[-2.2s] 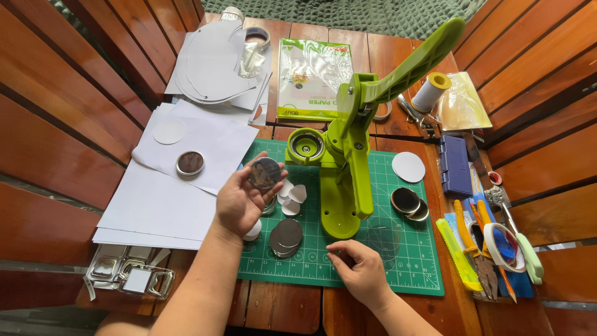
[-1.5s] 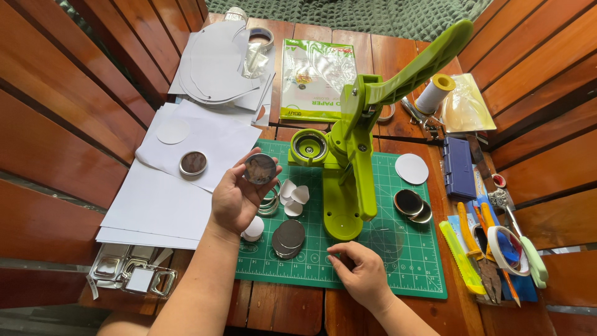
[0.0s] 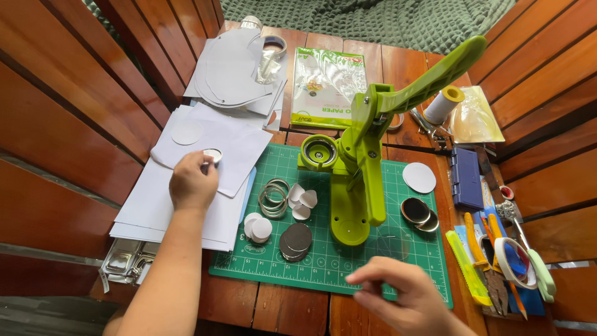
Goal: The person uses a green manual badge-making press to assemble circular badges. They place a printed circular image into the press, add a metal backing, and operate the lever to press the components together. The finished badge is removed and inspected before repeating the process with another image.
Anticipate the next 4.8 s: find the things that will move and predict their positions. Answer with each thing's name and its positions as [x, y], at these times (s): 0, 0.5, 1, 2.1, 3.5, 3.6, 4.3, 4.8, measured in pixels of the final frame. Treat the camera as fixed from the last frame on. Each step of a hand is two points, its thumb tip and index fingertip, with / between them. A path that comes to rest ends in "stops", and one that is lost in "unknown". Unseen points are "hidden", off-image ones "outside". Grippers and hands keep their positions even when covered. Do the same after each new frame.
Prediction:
green badge press: [359, 159] [359, 159] [359, 159] [363, 156] [379, 153] stops
finished round badge: [210, 159] [217, 157] [216, 158] [217, 159] [223, 160] [223, 160] [221, 158] [226, 159]
metal badge shell: [414, 210] [414, 210] [414, 210] [414, 210] [419, 207] [418, 206] [452, 192] [465, 195]
left hand: [208, 165]/[210, 161] [213, 175]/[207, 169] [210, 176]/[200, 176] [209, 178]/[202, 177] [208, 177]/[202, 175] [208, 177]/[202, 176] [207, 176]/[202, 175] [212, 173]/[196, 166]

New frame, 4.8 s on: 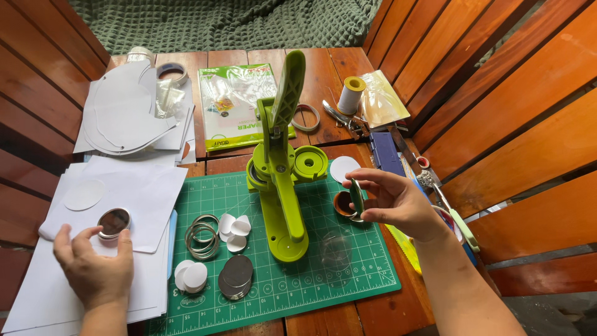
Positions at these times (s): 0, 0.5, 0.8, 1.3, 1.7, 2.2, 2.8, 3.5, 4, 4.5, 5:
metal badge shell: [355, 197] [327, 221] [324, 219] [320, 225] [315, 226] [315, 232] [315, 221] [333, 208] [313, 156] [307, 161] [308, 163]
left hand: [123, 233]/[101, 231] [331, 246]/[320, 220] [332, 244]/[325, 215] [314, 227]/[306, 193] [299, 221]/[297, 204] [303, 241]/[300, 241] [313, 234]/[308, 220] [302, 233]/[309, 220] [308, 248]/[314, 235] stops
right hand: [364, 218]/[352, 177] [333, 248]/[329, 197] [327, 247]/[326, 198] [337, 244]/[323, 195] [341, 232]/[333, 220] [342, 226]/[341, 220] [315, 248]/[322, 199] [334, 227]/[334, 181] [310, 168]/[309, 156] [300, 167]/[303, 162] [342, 182]/[352, 160]

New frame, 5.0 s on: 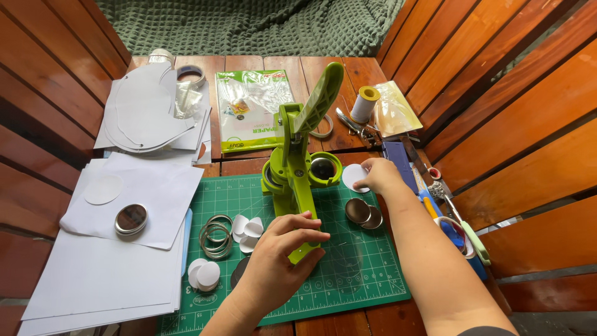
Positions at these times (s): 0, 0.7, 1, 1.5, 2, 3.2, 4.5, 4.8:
printed paper circle: [355, 176] [366, 178] [354, 155] [326, 167] stops
right hand: [353, 188]/[362, 167] [371, 167]/[372, 167] [357, 152]/[362, 154] [327, 162]/[329, 162] [331, 171]/[320, 162] [323, 177]/[317, 164] [328, 171]/[329, 157] [345, 237]/[349, 224]

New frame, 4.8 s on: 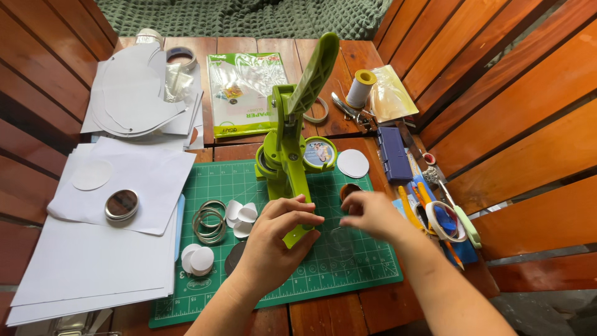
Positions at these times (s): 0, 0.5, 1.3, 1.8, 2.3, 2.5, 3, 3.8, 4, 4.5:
clear plastic film disc: [338, 243] [340, 240] [331, 238] [364, 167] [320, 153] stops
left hand: [317, 232]/[321, 221] [317, 233]/[321, 222] [322, 230]/[315, 209] [305, 231]/[302, 221] [308, 240]/[303, 231] stops
right hand: [339, 222]/[343, 209] [346, 240]/[346, 220] [327, 243]/[334, 193] [363, 159]/[368, 148] [327, 150]/[330, 140] [325, 154]/[329, 143] [320, 150]/[322, 144] [340, 144]/[340, 142] [341, 152]/[336, 149] [327, 157]/[324, 152]

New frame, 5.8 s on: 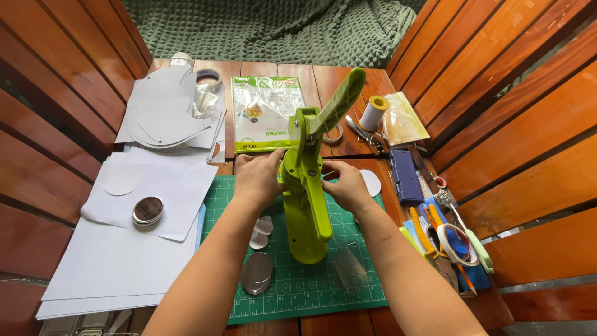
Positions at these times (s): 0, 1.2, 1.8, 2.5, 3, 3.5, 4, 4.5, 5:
green badge press: [305, 174] [305, 173] [306, 173] [306, 174] [306, 175] [301, 179] [296, 180] [298, 178] [290, 175]
left hand: [287, 189]/[282, 151] [296, 190]/[283, 148] [294, 189]/[283, 149] [289, 183]/[286, 147] [281, 178]/[277, 158] [320, 239]/[333, 248] [325, 221]/[343, 221] [340, 211]/[341, 207] [317, 164]/[304, 168]
right hand: [314, 181]/[318, 163] [314, 185]/[318, 163] [312, 183]/[317, 160] [318, 176]/[320, 153] [347, 138]/[342, 129] [303, 85]/[322, 103] [304, 154]/[322, 155] [336, 169]/[347, 165] [335, 178]/[341, 174]

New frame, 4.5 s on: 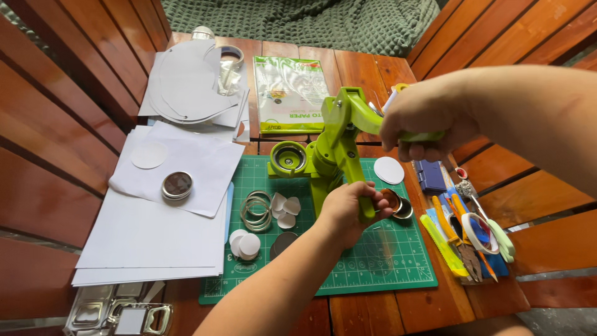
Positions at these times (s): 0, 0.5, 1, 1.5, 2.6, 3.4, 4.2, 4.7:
left hand: [373, 191]/[372, 188] [378, 137]/[345, 146] [383, 105]/[363, 148] [389, 123]/[367, 145] [397, 137]/[375, 162] [390, 164]/[378, 184] [393, 164]/[381, 181] [394, 160]/[382, 179]
right hand: [383, 147]/[394, 143] [380, 156]/[386, 153] [375, 158]/[379, 153] [373, 165]/[380, 156] [361, 172]/[346, 180] [361, 186]/[348, 188] [362, 182]/[352, 188] [362, 177]/[350, 186]

